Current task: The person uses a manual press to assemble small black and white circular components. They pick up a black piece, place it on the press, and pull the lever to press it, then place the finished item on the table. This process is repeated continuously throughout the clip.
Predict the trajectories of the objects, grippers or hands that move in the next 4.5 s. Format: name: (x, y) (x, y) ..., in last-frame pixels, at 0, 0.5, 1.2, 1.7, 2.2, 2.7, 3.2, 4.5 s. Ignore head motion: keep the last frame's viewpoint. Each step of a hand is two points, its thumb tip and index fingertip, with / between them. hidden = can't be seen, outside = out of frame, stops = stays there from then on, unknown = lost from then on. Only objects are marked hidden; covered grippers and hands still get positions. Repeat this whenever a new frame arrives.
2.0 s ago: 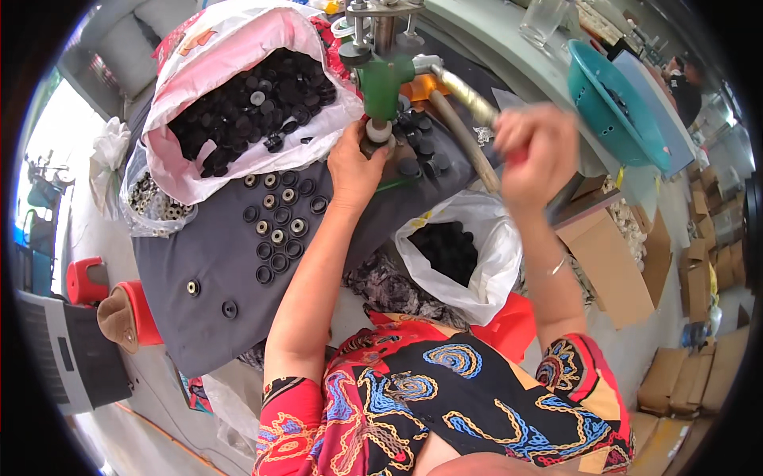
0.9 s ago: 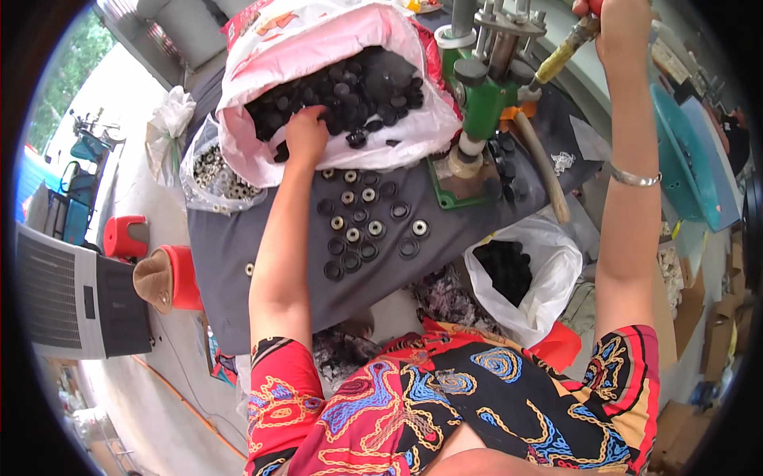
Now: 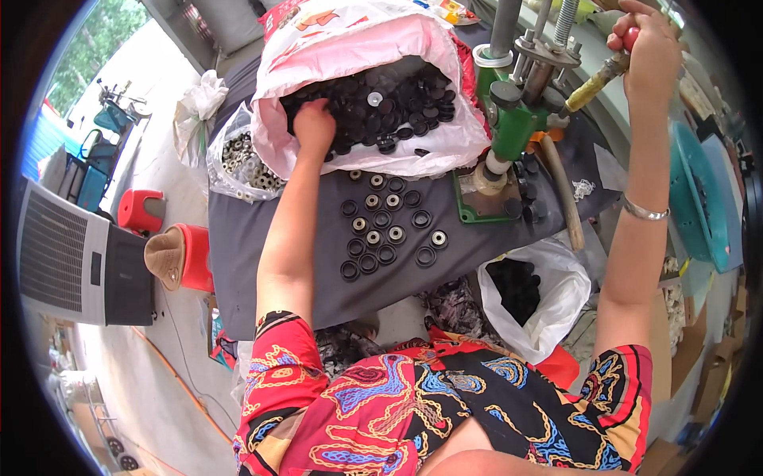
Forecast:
press lever with red knob: (593, 86) (589, 87) hidden hidden hidden (578, 90) (593, 88) (585, 108)
left hand: (329, 110)/(325, 98) (314, 107)/(310, 100) (333, 198)/(331, 183) (362, 228)/(360, 207) (358, 228)/(358, 206) (351, 227)/(351, 203) (343, 227)/(347, 200) (490, 176)/(468, 135)

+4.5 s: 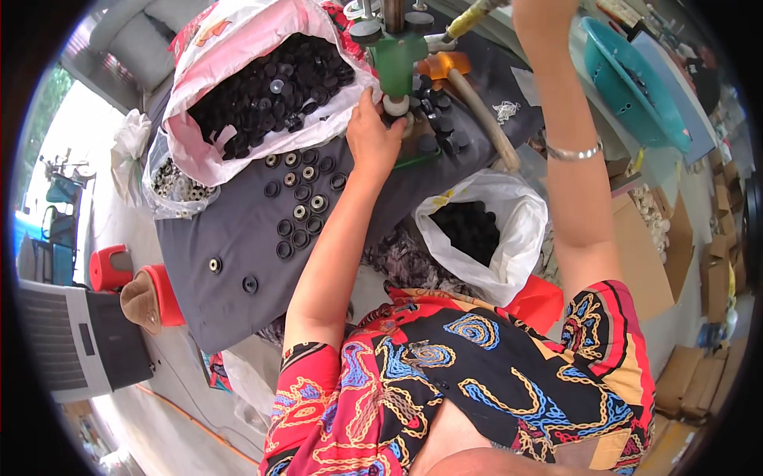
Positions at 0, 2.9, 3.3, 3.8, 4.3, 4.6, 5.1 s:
press lever with red knob: (470, 18) hidden (471, 15) (483, 22) (486, 86) (486, 46) (448, 17)
black cap with metal insert: (291, 180) (298, 172) (378, 134) (401, 121) hidden hidden hidden
left hand: (408, 122)/(375, 87) (302, 181)/(302, 167) (381, 147)/(373, 125) (409, 124)/(392, 99) (319, 153)/(323, 141) (283, 172)/(295, 153) (310, 161)/(303, 159)

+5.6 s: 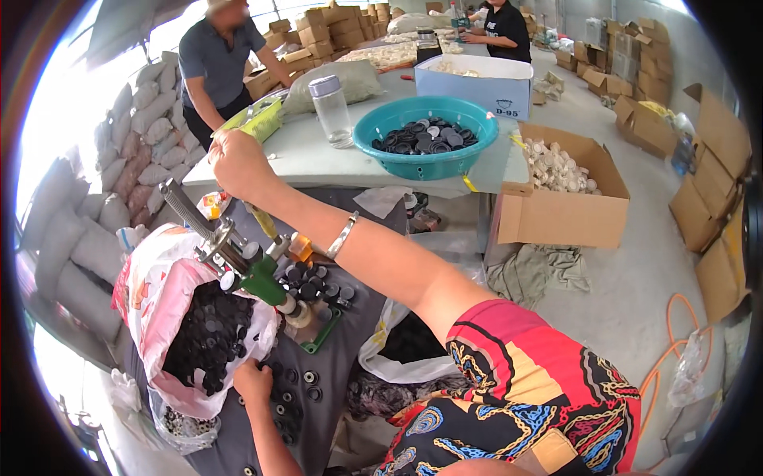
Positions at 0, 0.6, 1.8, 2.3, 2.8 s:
left hand: (265, 368)/(257, 366) (246, 377)/(239, 371) (248, 398)/(239, 390) stops

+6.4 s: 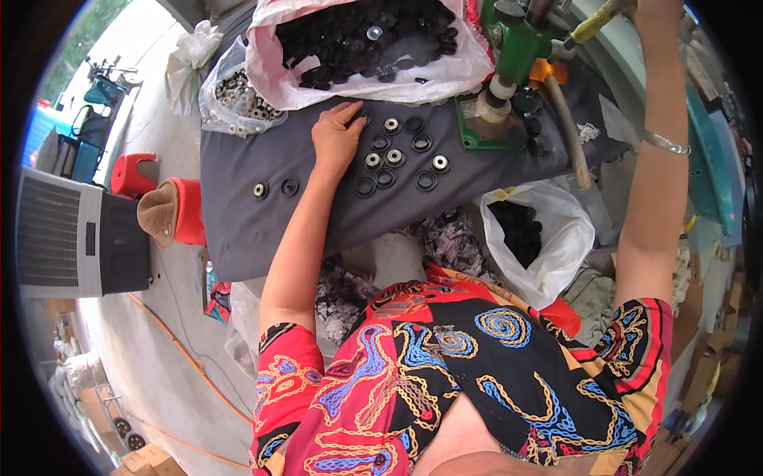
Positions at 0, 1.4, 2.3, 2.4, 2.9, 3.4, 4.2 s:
press lever with red knob: (593, 24) (608, 24) (602, 37) (606, 45) (596, 106) (600, 38) hidden
black cap with metal insert: (359, 117) hidden (491, 104) (490, 105) hidden hidden hidden
black round cap: (388, 148) (388, 148) (388, 148) (388, 148) (388, 148) (354, 182) (324, 178)
left hand: (363, 119)/(361, 103) (365, 130)/(365, 111) (499, 110)/(487, 77) (496, 109)/(482, 75) (425, 115)/(425, 95) (348, 181)/(359, 162) (334, 175)/(332, 160)

